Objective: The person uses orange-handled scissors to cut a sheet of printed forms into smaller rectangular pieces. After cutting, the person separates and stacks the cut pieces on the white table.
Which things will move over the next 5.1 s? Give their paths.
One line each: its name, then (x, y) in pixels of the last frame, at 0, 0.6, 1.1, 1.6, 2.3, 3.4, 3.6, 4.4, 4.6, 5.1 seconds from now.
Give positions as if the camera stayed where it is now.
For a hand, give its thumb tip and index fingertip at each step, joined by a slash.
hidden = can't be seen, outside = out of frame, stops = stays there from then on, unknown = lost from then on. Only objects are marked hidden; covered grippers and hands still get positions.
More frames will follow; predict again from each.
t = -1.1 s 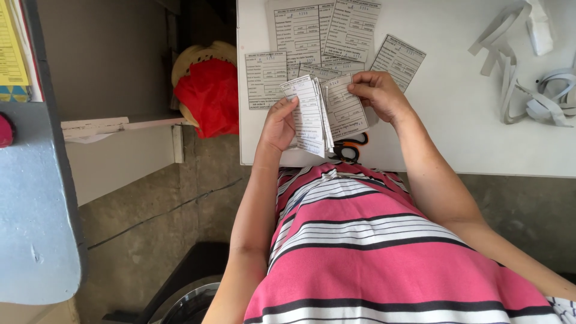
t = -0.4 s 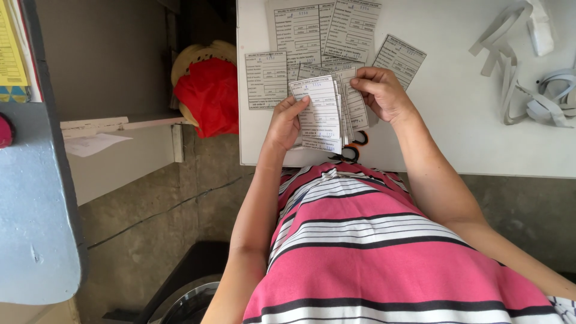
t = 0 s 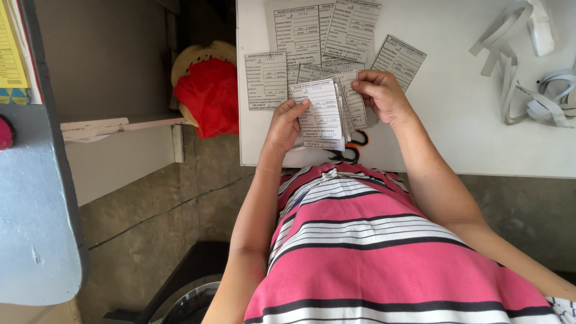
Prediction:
stack of cut printed forms: (320, 113) (322, 122) (309, 126) (301, 125) (304, 125) (306, 126) (296, 122) (279, 130) stops
cut printed form slip: (349, 101) (341, 96) (337, 97) (335, 99) (329, 102) hidden hidden hidden hidden hidden
left hand: (306, 102)/(308, 102) (313, 108)/(315, 107) (292, 109)/(297, 106) (285, 110)/(295, 104) (288, 112)/(292, 110) (296, 109)/(299, 106) (290, 108)/(294, 105) (284, 115)/(291, 108) (278, 115)/(290, 109) (286, 112)/(292, 109)
right hand: (354, 83)/(355, 83) (354, 82)/(356, 83) (355, 82)/(357, 81) (354, 84)/(354, 81) (348, 89)/(348, 84) (332, 96)/(330, 100) (327, 95)/(326, 97) (324, 91)/(323, 95) stops

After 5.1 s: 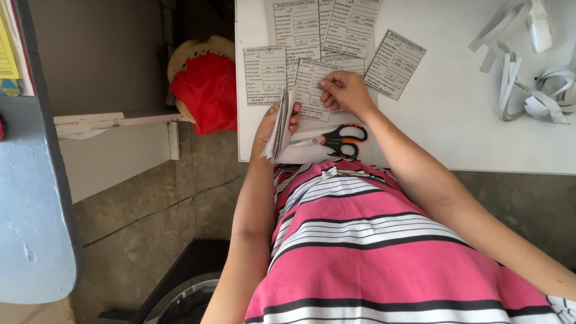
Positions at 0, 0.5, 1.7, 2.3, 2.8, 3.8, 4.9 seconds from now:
stack of cut printed forms: (281, 123) (282, 123) (282, 125) (277, 121) (287, 100) (289, 104) (265, 115)
cut printed form slip: (351, 25) (351, 25) (351, 25) (351, 25) (350, 22) (344, 34) (300, 85)
left hand: (284, 107)/(291, 104) (287, 106)/(291, 105) (285, 105)/(290, 103) (284, 106)/(289, 100) (291, 86)/(295, 78) (290, 87)/(297, 84) (262, 100)/(269, 93)
right hand: (323, 84)/(322, 88) (322, 83)/(321, 88) (328, 80)/(326, 80) (343, 74)/(342, 76) (354, 49)/(359, 46) (355, 45)/(362, 48) (291, 72)/(299, 67)

